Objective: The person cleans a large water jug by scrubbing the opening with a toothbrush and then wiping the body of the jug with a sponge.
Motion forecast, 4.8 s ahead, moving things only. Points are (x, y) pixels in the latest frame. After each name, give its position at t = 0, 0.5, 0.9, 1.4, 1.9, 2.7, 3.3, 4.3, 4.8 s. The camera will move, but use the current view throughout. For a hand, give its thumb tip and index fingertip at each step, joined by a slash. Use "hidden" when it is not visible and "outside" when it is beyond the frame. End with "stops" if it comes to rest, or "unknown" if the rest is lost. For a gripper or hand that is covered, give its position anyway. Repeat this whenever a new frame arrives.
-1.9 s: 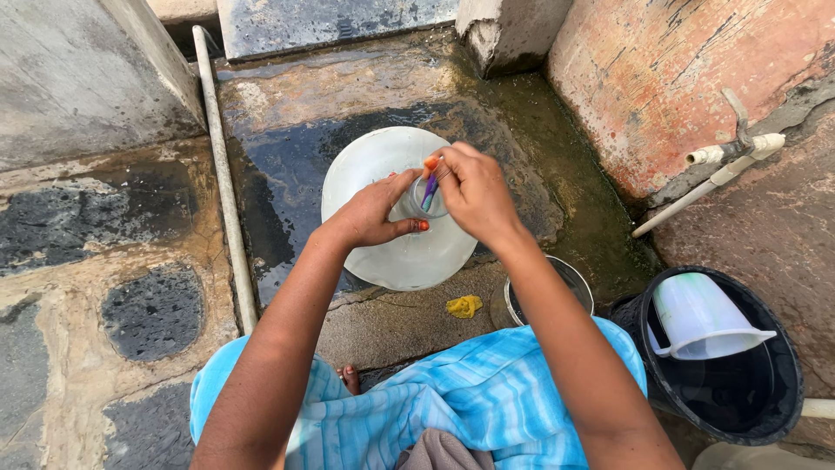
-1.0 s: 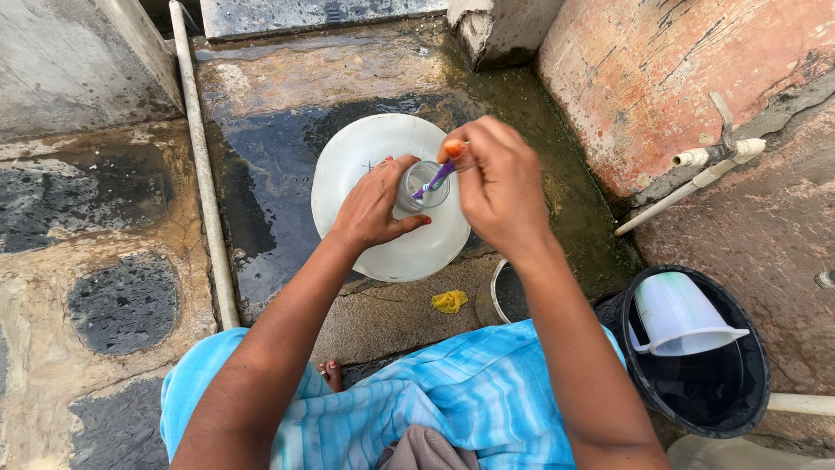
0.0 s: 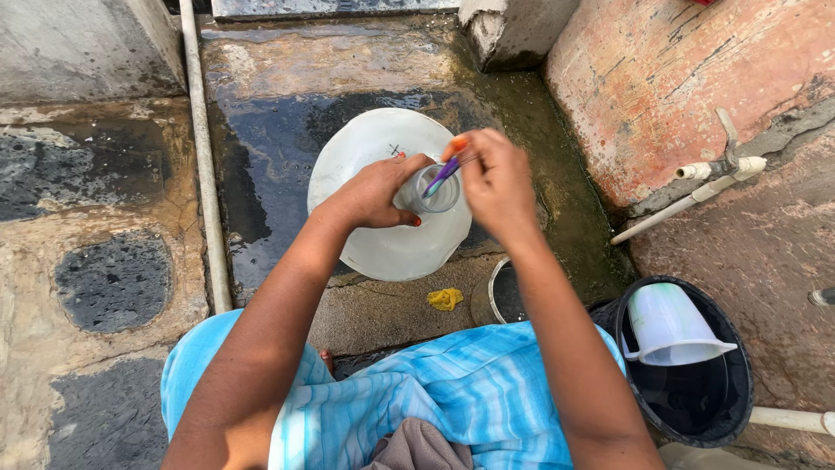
purple toothbrush: (438, 180) (437, 179) (437, 178) (473, 166) (466, 167) (477, 174) (479, 185) (468, 170) (453, 174)
left hand: (414, 230)/(430, 171) (437, 208)/(429, 150) (428, 223)/(439, 165) (428, 218)/(441, 165) (430, 217)/(441, 164) (429, 218)/(443, 166) (428, 216)/(441, 162) (424, 218)/(440, 166) (422, 220)/(439, 167)
right hand: (463, 142)/(447, 153) (448, 142)/(442, 153) (462, 142)/(452, 148) (521, 124)/(502, 137) (513, 131)/(495, 139) (532, 142)/(507, 145) (524, 165)/(501, 165) (513, 132)/(491, 146) (481, 135)/(467, 154)

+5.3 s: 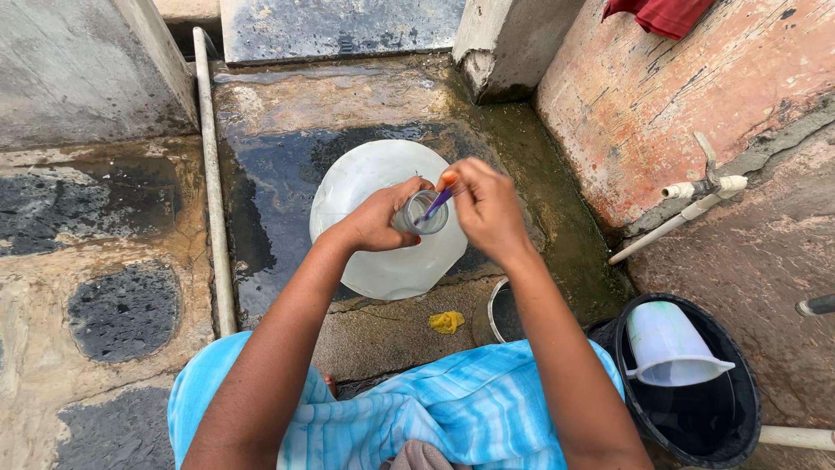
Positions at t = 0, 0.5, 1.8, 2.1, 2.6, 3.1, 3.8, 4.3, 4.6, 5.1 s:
purple toothbrush: (437, 204) (432, 208) (454, 191) (433, 202) (459, 192) (474, 185) (439, 201) (443, 196) (475, 194) (472, 192)
left hand: (414, 246)/(431, 198) (439, 233)/(422, 177) (417, 245)/(428, 194) (420, 237)/(427, 189) (428, 238)/(434, 184) (426, 235)/(436, 187) (434, 235)/(441, 188) (444, 229)/(440, 184) (445, 227)/(441, 183) (437, 231)/(439, 182)
right hand: (451, 175)/(442, 183) (441, 182)/(437, 186) (495, 152)/(479, 165) (455, 175)/(447, 180) (503, 160)/(486, 165) (531, 146)/(510, 162) (459, 175)/(450, 182) (467, 168)/(458, 171) (514, 164)/(502, 169) (509, 165)/(496, 170)

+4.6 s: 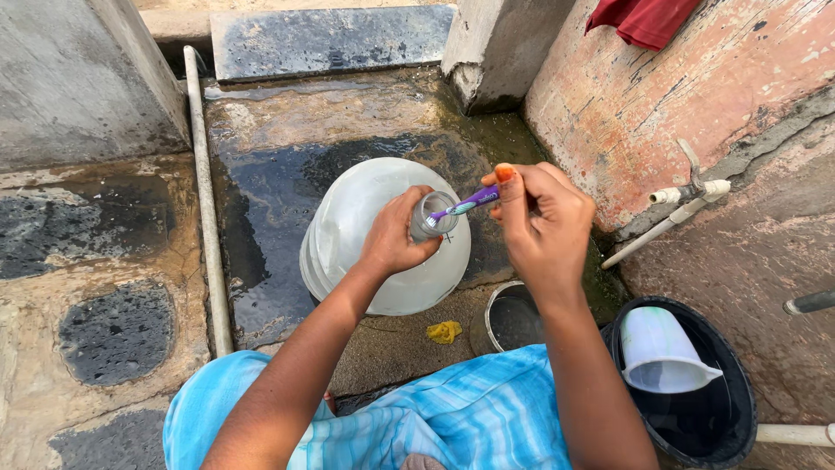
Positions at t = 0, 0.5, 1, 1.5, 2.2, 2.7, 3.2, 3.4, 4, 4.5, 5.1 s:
large translucent water jug: (385, 236) (375, 237) (379, 234) (375, 241) (374, 237) (365, 249) (368, 242) (371, 240) (374, 240) stops
purple toothbrush: (465, 206) (461, 204) (471, 202) (463, 208) (462, 203) (461, 208) (480, 199) (438, 210) (441, 210) (433, 213) (437, 208)
left hand: (437, 238)/(431, 195) (429, 241)/(429, 193) (439, 242)/(434, 192) (422, 255)/(440, 205) (442, 255)/(435, 182) (425, 257)/(437, 202) (424, 245)/(433, 203) (440, 248)/(434, 193) (438, 245)/(425, 198) (429, 243)/(421, 194) (431, 242)/(422, 192)
right hand: (501, 176)/(490, 181) (496, 177)/(483, 182) (508, 164)/(494, 179) (512, 170)/(495, 179) (498, 169)/(486, 183) (498, 178)/(484, 185) (541, 163)/(522, 178) (457, 180)/(446, 186) (462, 178)/(450, 188) (450, 189)/(439, 198) (457, 179)/(445, 189)

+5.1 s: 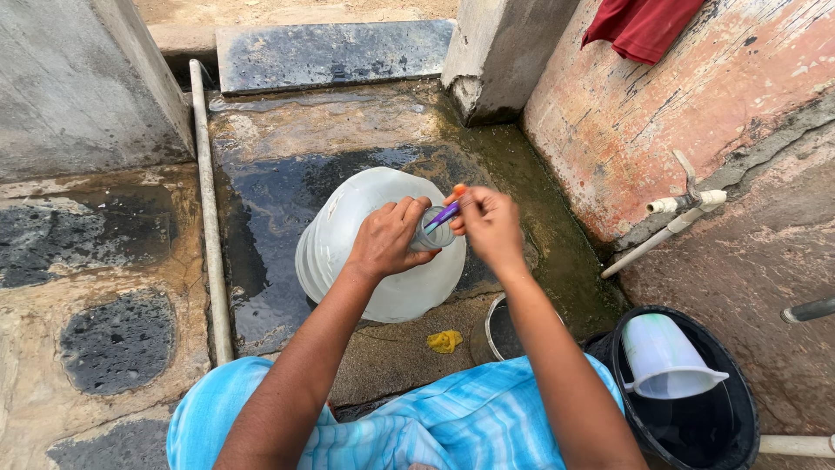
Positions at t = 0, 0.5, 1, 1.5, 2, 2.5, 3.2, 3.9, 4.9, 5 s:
purple toothbrush: (440, 218) (440, 220) (435, 219) (442, 219) (440, 218) (436, 221) (437, 222) (470, 215) (469, 214) (480, 212)
left hand: (433, 252)/(425, 202) (433, 250)/(427, 200) (430, 239)/(417, 188) (432, 239)/(420, 194) (428, 248)/(428, 196) (444, 247)/(417, 192) (427, 258)/(433, 206) (432, 262)/(444, 208) (440, 252)/(431, 209) (436, 247)/(429, 205)
right hand: (459, 190)/(447, 200) (463, 189)/(455, 191) (458, 193)/(447, 196) (462, 193)/(452, 196) (462, 191)/(452, 193) (454, 198)/(444, 198) (458, 193)/(448, 194) (511, 184)/(497, 190) (511, 179)/(497, 181) (535, 178)/(519, 187)

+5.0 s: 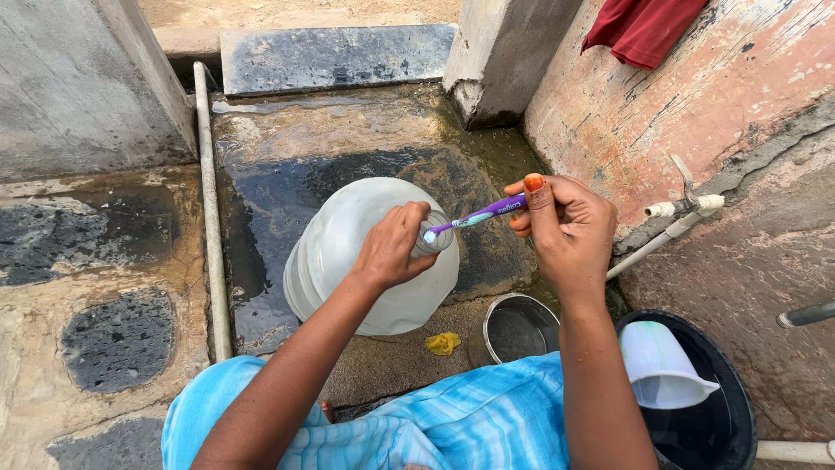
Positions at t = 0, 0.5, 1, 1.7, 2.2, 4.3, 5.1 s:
large translucent water jug: (372, 257) (373, 254) (376, 253) (377, 254) (388, 252) hidden (377, 222)
purple toothbrush: (478, 217) (482, 214) (495, 206) (445, 222) (447, 233) hidden hidden
yellow sponge: (442, 343) (442, 343) (442, 343) (442, 343) (442, 343) (442, 343) (460, 209)
right hand: (532, 184)/(516, 192) (533, 181)/(516, 189) (562, 165)/(539, 182) (471, 194)/(457, 195) (467, 212)/(455, 216) (455, 311)/(458, 310) (463, 225)/(471, 218)

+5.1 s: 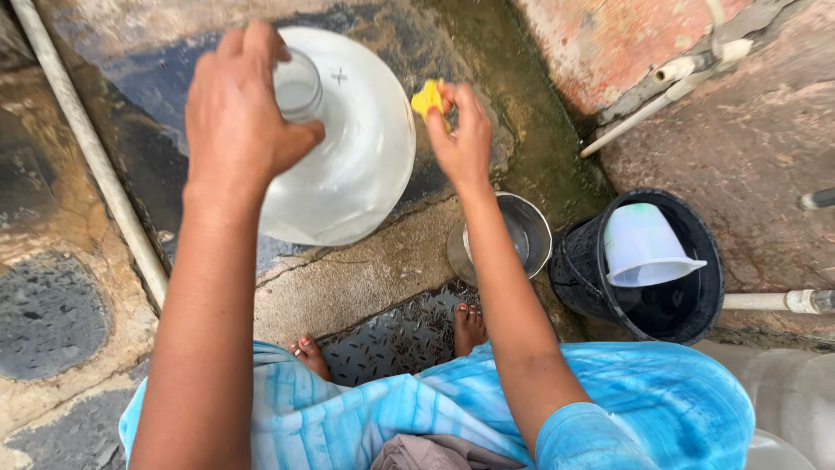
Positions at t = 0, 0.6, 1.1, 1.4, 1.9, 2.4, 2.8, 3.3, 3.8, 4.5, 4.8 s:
large translucent water jug: (311, 138) (276, 174) (284, 175) (287, 178) (270, 184) (255, 166) (237, 181) (238, 183) (239, 180) (241, 164) (253, 166)
yellow sponge: (427, 99) (342, 131) (353, 168) (344, 94) (265, 128) (319, 124) (385, 153) (355, 130) (280, 95) (380, 152) hidden
left hand: (311, 130)/(276, 56) (293, 129)/(250, 83) (277, 128)/(234, 85) (264, 144)/(226, 98) (218, 144)/(177, 113) (138, 120)/(99, 113) (57, 138)/(23, 140) (67, 142)/(42, 139) (72, 131)/(46, 125) (73, 117)/(37, 118) (73, 117)/(31, 122)
right hand: (432, 120)/(441, 109) (359, 134)/(352, 113) (371, 202)/(359, 171) (360, 125)/(354, 88) (288, 199)/(284, 126) (361, 170)/(336, 128) (392, 147)/(382, 145) (355, 132)/(350, 132) (304, 144)/(294, 108) (361, 173)/(379, 157) (433, 175)/(393, 182)

